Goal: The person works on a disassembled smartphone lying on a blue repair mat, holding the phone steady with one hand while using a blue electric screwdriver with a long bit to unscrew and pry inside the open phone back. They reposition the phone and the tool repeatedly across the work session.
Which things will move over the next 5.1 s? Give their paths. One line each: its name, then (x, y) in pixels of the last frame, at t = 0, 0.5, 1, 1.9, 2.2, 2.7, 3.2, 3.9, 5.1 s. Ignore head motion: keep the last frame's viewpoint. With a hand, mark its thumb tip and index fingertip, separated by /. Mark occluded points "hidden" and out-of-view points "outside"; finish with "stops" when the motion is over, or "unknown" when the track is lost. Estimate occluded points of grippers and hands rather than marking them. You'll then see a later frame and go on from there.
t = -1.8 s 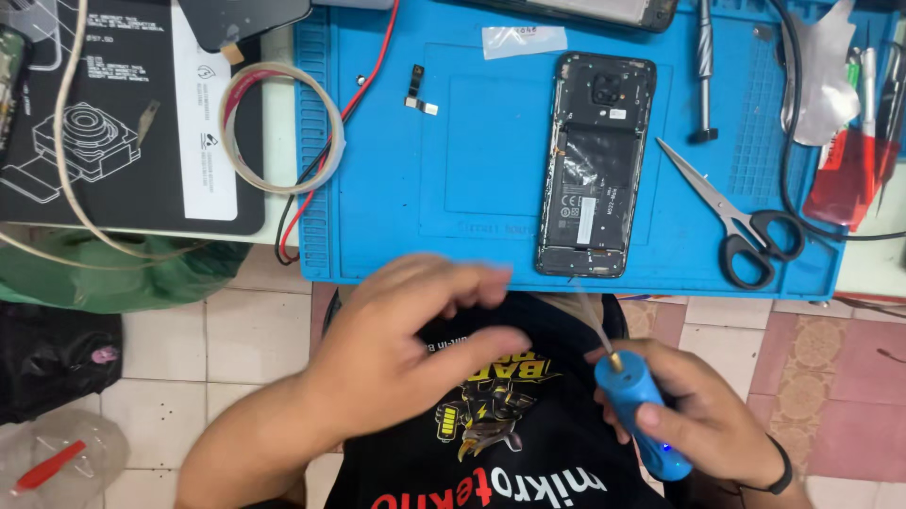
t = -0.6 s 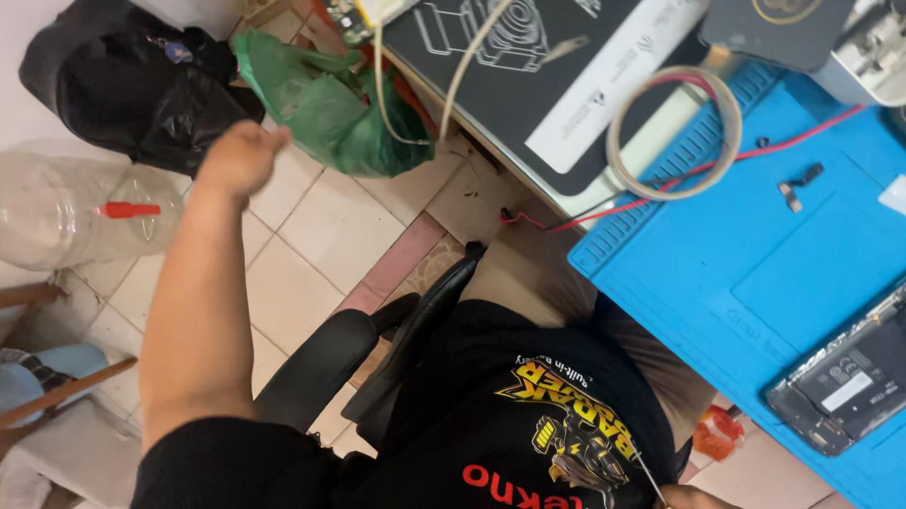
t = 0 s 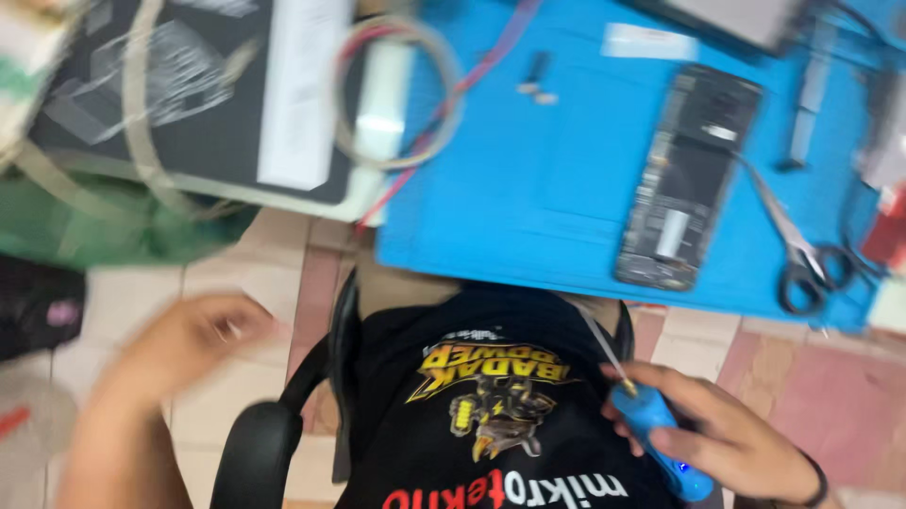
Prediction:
black smartphone with open back: (688, 177) (688, 177) (672, 171) (680, 154) stops
blue electric screwdriver with long bit: (657, 436) (668, 425) (682, 423) (706, 391) (711, 386) (779, 372) (774, 346) (770, 360) (692, 389)
left hand: (283, 328)/(284, 327) (595, 286)/(676, 197) (612, 280)/(646, 245) (657, 285)/(682, 217) (661, 286)/(679, 219) (668, 297)/(680, 221) (683, 290)/(672, 221) (686, 289)/(676, 220) (674, 288)/(682, 220)
right hand: (663, 440)/(628, 379) (653, 419)/(642, 361) (671, 417)/(659, 358) (684, 403)/(687, 350) (686, 402)/(692, 345) (748, 389)/(755, 320) (753, 358)/(753, 299) (745, 370)/(752, 311) (666, 396)/(690, 359)

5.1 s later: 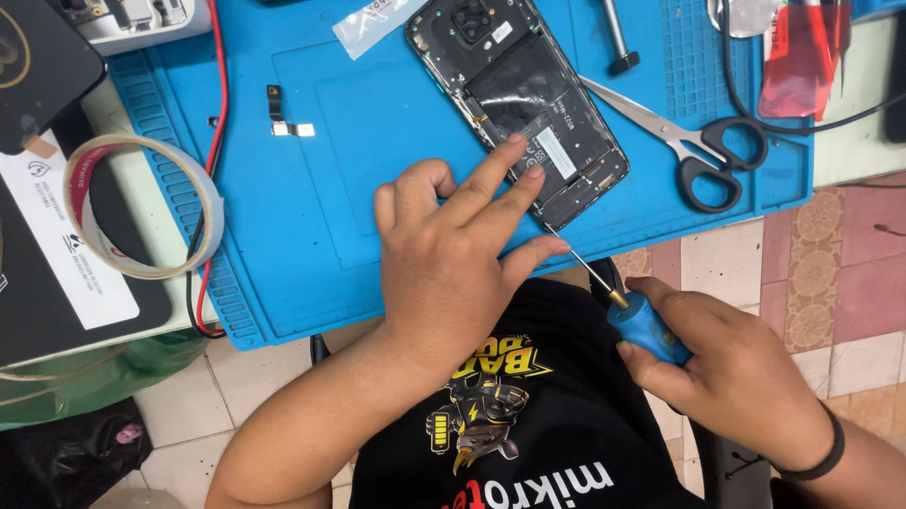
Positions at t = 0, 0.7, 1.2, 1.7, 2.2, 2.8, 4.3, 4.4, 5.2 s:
blue electric screwdriver with long bit: (654, 334) (665, 334) (641, 340) (632, 330) (627, 322) (620, 321) (612, 318) (611, 319) (600, 320)
left hand: (563, 250)/(534, 177) (565, 253)/(534, 176) (558, 254)/(530, 175) (559, 248)/(526, 135) (554, 240)/(528, 139) (557, 238)/(525, 134) (549, 241)/(521, 125) (549, 241)/(521, 125) (549, 231)/(472, 75)
right hand: (628, 352)/(644, 301) (641, 357)/(652, 301) (619, 358)/(630, 300) (605, 349)/(615, 293) (603, 340)/(616, 276) (592, 339)/(604, 274) (588, 336)/(598, 273) (585, 336)/(595, 274) (572, 330)/(591, 276)

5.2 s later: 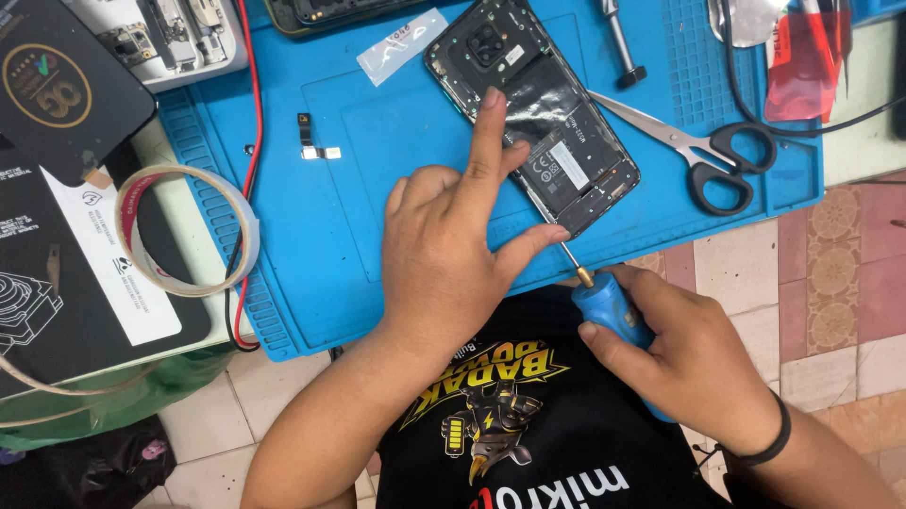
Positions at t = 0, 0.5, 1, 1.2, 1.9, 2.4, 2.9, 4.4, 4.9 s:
blue electric screwdriver with long bit: (620, 325) (630, 331) (633, 318) (633, 317) (632, 312) (629, 309) (632, 312) (622, 302) (620, 302)
left hand: (567, 239)/(492, 95) (559, 246)/(490, 101) (569, 243)/(481, 96) (570, 237)/(487, 101) (561, 234)/(494, 103) (557, 232)/(497, 107) (558, 229)/(499, 107) (562, 211)/(479, 97) (561, 208)/(477, 98)
right hand: (592, 335)/(608, 281) (604, 334)/(619, 287) (607, 323)/(621, 278) (609, 323)/(623, 272) (607, 322)/(615, 261) (603, 320)/(617, 267) (605, 320)/(620, 268) (596, 307)/(613, 255) (593, 307)/(612, 258)

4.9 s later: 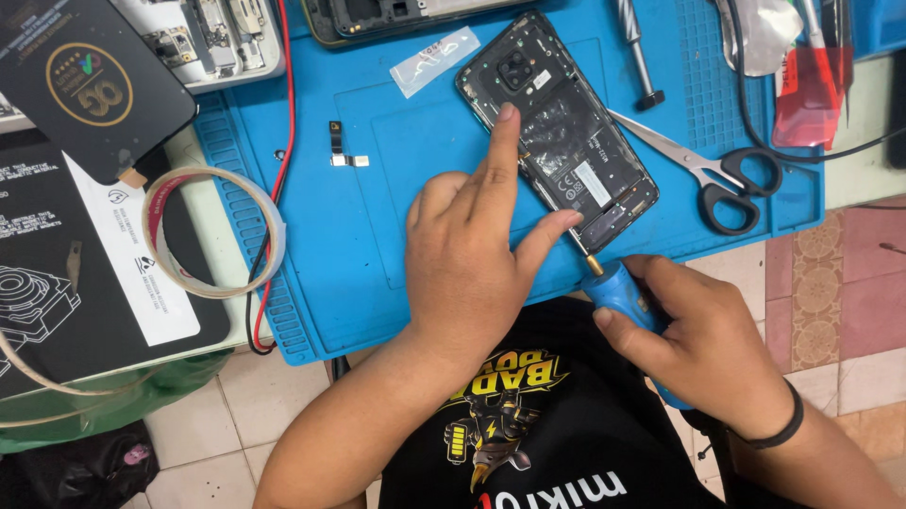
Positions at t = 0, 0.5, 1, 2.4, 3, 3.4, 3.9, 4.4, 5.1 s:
black smartphone with open back: (556, 134) (555, 135) (556, 137) (581, 131) (581, 131) (581, 131) (579, 143) (559, 165) (535, 161)
blue electric screwdriver with long bit: (630, 314) (631, 313) (627, 316) (654, 342) (641, 335) (670, 362) (714, 331) (720, 307) (654, 315)
left hand: (579, 221)/(506, 111) (580, 220)/(504, 112) (579, 220)/(505, 111) (247, 435)/(237, 442) (8, 406)/outside (336, 488)/(347, 444) (513, 191)/outside (507, 215)/(595, 42) (568, 262)/(504, 105)
right hand: (604, 319)/(622, 271) (605, 318)/(622, 270) (603, 325)/(620, 274) (636, 355)/(622, 336) (621, 349)/(607, 333) (668, 374)/(632, 313) (707, 329)/(688, 271) (705, 313)/(690, 248) (637, 336)/(638, 274)

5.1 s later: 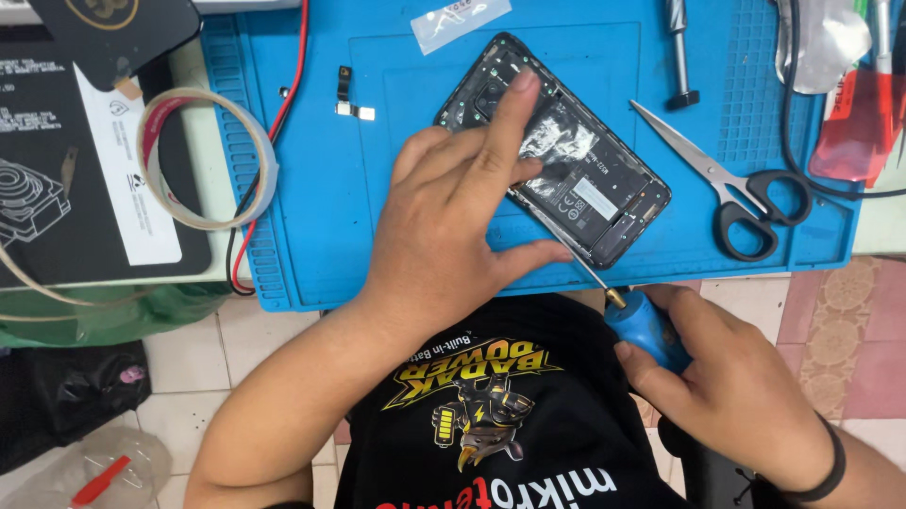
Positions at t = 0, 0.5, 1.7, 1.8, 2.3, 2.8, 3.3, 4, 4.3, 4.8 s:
blue electric screwdriver with long bit: (650, 335) (636, 332) (638, 329) (638, 329) (658, 331) (661, 318) (678, 312) (703, 299) (693, 291) (680, 286)
left hand: (566, 263)/(520, 80) (567, 255)/(535, 85) (556, 239)/(529, 92) (556, 239)/(528, 93) (564, 244)/(535, 95) (565, 247)/(536, 104) (553, 230)/(553, 138) (515, 225)/(564, 174) (517, 233)/(566, 215) (497, 216)/(515, 204)
right hand: (627, 353)/(642, 290) (613, 350)/(632, 293) (612, 345)/(633, 289) (613, 344)/(633, 287) (629, 351)/(656, 291) (636, 343)/(661, 270) (646, 337)/(679, 272) (663, 321)/(702, 254) (657, 315)/(690, 252) (642, 307)/(678, 239)

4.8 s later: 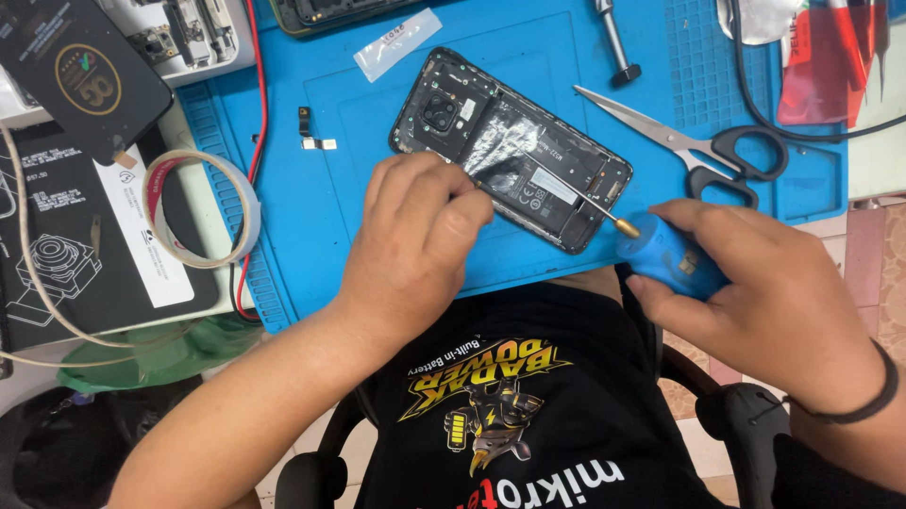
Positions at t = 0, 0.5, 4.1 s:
black smartphone with open back: (511, 150) (504, 148) (471, 152)
blue electric screwdriver with long bit: (674, 259) (640, 235) (670, 243)
left hand: (472, 215)/(480, 202) (431, 212)/(428, 200) (553, 370)/(477, 236)
right hand: (640, 285)/(664, 212) (608, 263)/(633, 187) (619, 274)/(630, 204)

